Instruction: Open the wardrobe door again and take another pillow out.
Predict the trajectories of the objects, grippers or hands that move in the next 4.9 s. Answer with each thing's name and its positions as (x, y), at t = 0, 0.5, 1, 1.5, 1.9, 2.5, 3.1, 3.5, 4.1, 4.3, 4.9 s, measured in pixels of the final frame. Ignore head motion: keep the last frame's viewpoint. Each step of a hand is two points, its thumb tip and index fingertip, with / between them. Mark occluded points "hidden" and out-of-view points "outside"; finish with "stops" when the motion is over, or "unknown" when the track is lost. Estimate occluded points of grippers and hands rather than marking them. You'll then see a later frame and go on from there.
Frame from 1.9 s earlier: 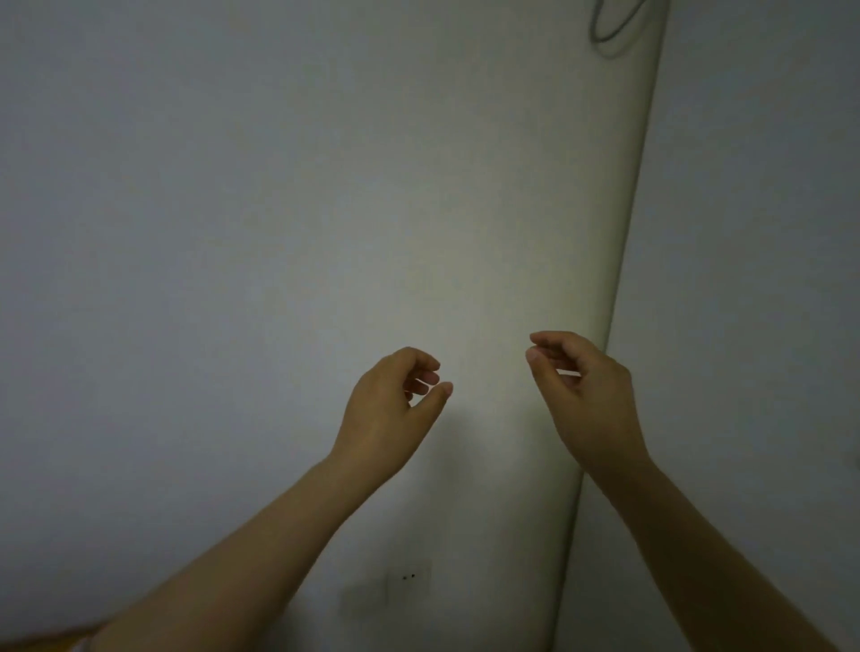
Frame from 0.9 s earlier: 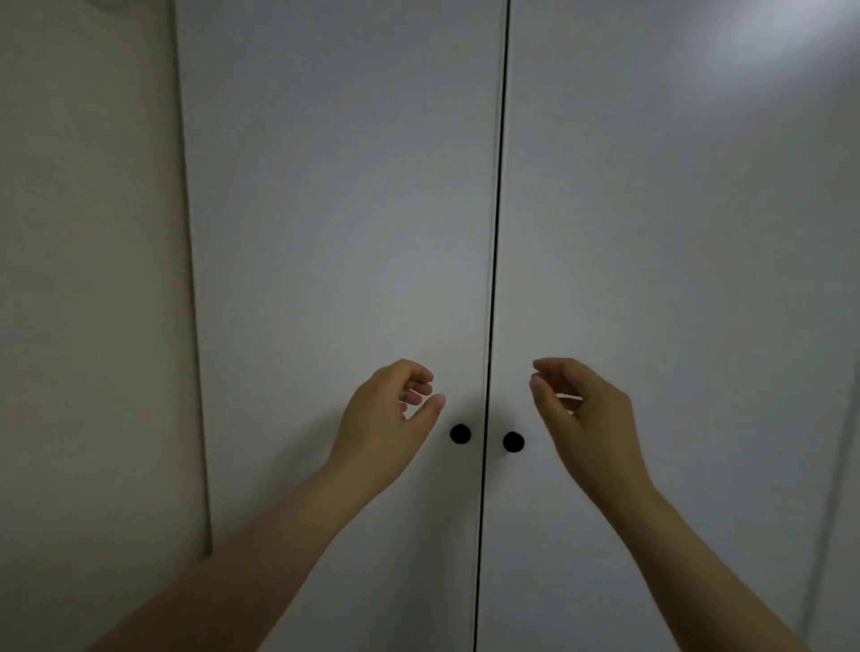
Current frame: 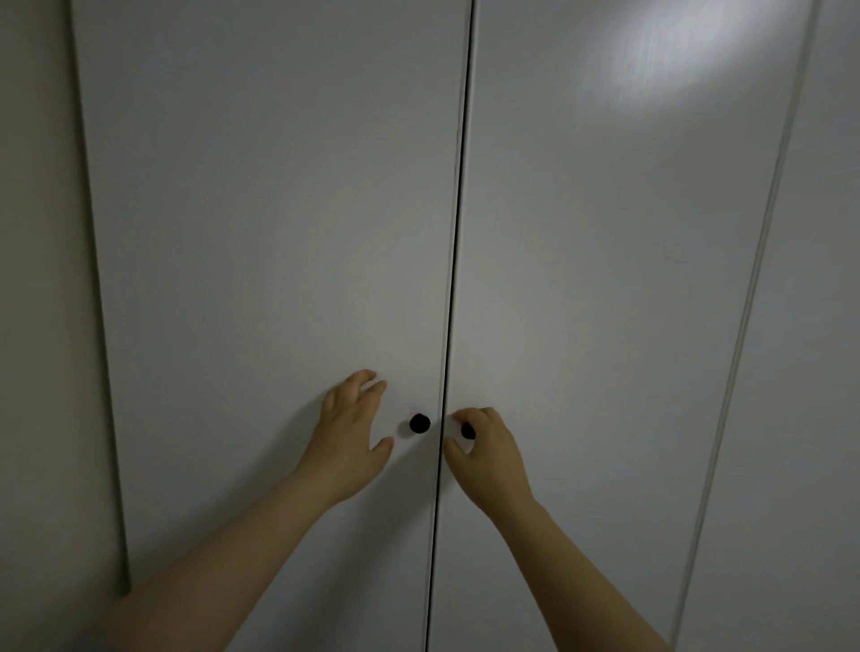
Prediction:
white wardrobe door with black knob: (594, 329) (624, 372) (701, 450) (664, 447) (674, 498) outside outside outside outside stops
white wardrobe door with black knob: (275, 316) (275, 316) (275, 316) (275, 316) (275, 316) (275, 316) (275, 316) (275, 316) (275, 316) (275, 316) (287, 372)
left hand: (394, 428)/(383, 371) (401, 432)/(386, 378) (518, 415)/(531, 394) (519, 421)/(542, 402) (480, 495)/(479, 463) (564, 607)/(558, 571) outside outside (441, 513)/(438, 480) (425, 475)/(407, 431) (444, 431)/(435, 415)
right hand: (448, 432)/(454, 412) (475, 470)/(475, 450) (530, 532)/(538, 502) (480, 567)/(588, 511) (507, 605)/(612, 528) outside/(750, 632) outside outside (557, 560)/(566, 529) (516, 513)/(522, 483) (506, 440)/(508, 421)

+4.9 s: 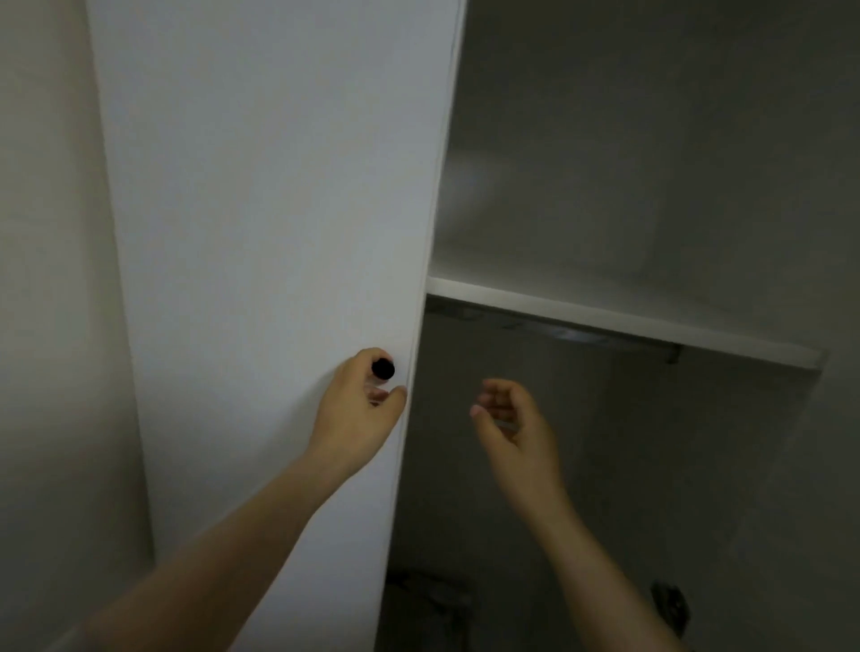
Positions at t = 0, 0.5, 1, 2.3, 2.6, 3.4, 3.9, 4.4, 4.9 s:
white wardrobe door with black knob: (275, 296) (223, 309) (9, 296) outside outside outside stops
left hand: (401, 382)/(394, 362) (334, 442)/(313, 422) (180, 507)/(156, 469) unknown
right hand: (472, 407)/(477, 384) (376, 338)/(370, 305) (189, 346)/(185, 278) outside outside outside (177, 457)/(186, 426) (371, 532)/(377, 510) (387, 596)/(398, 581)

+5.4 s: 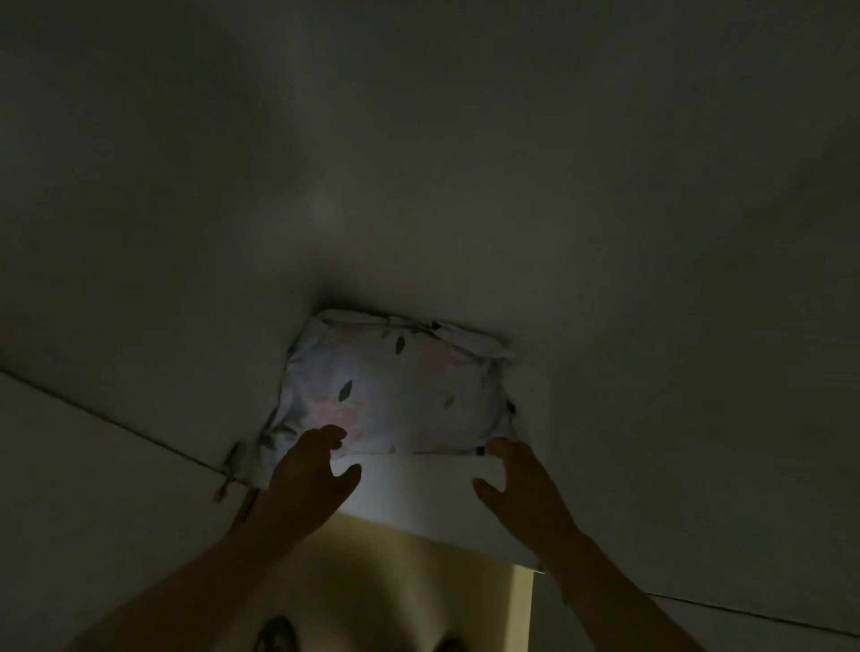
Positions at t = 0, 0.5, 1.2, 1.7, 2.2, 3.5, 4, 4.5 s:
left hand: (360, 468)/(345, 432) (377, 457)/(363, 425) (381, 441)/(373, 400) (376, 419)/(371, 423) (369, 390)/(369, 397) unknown
right hand: (473, 476)/(489, 436) (432, 460)/(449, 422) (412, 443)/(424, 404) (426, 417)/(427, 426) (445, 409)/(443, 407) unknown

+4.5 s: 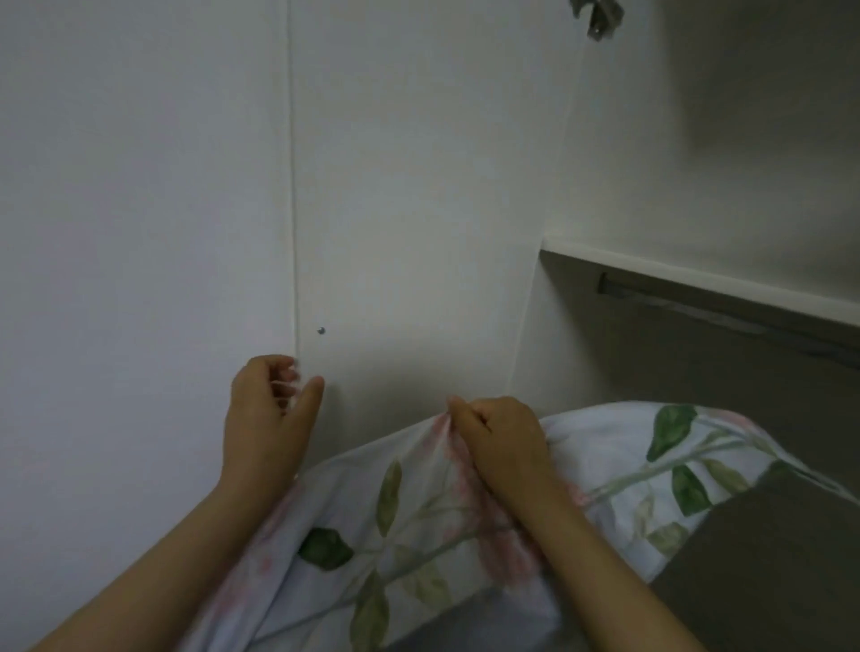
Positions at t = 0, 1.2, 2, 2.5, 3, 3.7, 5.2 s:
white wardrobe door with black knob: (417, 269) (474, 279) (660, 314) (643, 301) (628, 291) (694, 328) (694, 328)
white floral pillow: (443, 538) (539, 613) outside (821, 643) (742, 599) outside outside
left hand: (317, 377)/(296, 361) (423, 408)/(409, 421) (758, 504)/(667, 373) (751, 469)/(718, 372) (760, 447)/(725, 374) (743, 539)/(706, 565) outside
right hand: (451, 395)/(489, 443) (537, 453)/(587, 519) (844, 549)/outside outside outside outside unknown

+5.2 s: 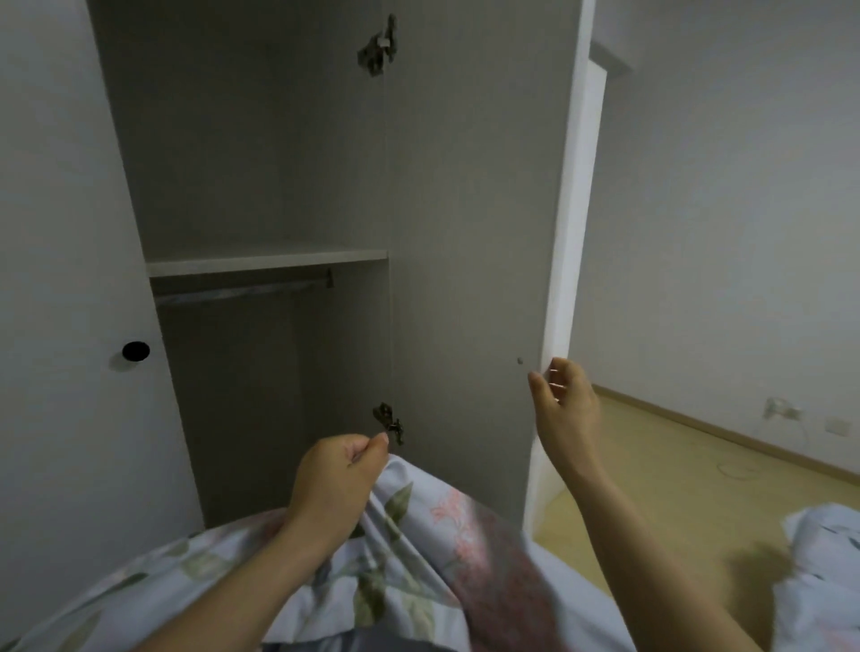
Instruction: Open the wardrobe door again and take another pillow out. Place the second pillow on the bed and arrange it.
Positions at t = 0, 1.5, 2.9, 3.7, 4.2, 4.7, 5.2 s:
white wardrobe door with black knob: (473, 296) (274, 283) (292, 305) (292, 305) hidden hidden hidden
white floral pillow: (390, 578) (59, 602) (336, 491) (580, 400) (625, 352) (679, 325) (707, 310)
left hand: (382, 431)/(355, 475) (90, 454)/(31, 505) (345, 387)/(330, 411) (541, 323)/(532, 339) (603, 297)/(591, 311) (657, 291)/(645, 307) (696, 274)/(683, 282)
right hand: (534, 371)/(540, 366) (173, 369)/(220, 340) (395, 428)/(391, 425) (604, 347)/(602, 365) (664, 305)/(661, 319) (713, 278)/(710, 293) (751, 275)/(743, 289)

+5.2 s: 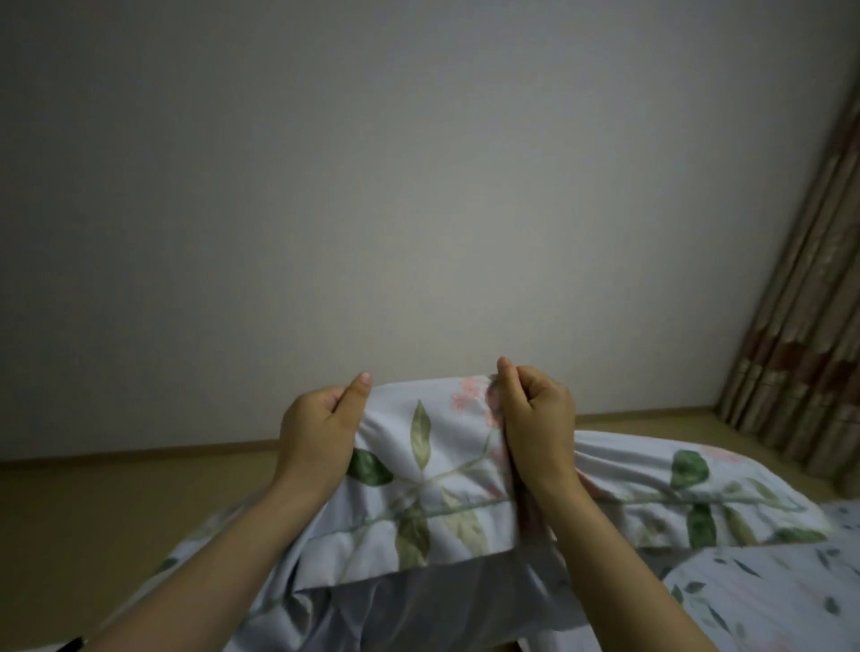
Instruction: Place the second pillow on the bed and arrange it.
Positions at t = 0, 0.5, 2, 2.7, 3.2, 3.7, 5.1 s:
white floral pillow: (450, 524) (464, 380) (552, 289) (630, 278) (707, 284) (767, 288) outside
left hand: (363, 372)/(337, 421) (422, 297)/(407, 320) (550, 248)/(536, 257) (634, 244)/(621, 253) (712, 249)/(699, 263) (774, 253)/(761, 266) outside
right hand: (505, 358)/(500, 406) (507, 296)/(507, 322) (594, 254)/(585, 266) (673, 250)/(663, 261) (755, 256)/(742, 265) (819, 260)/(808, 272) outside

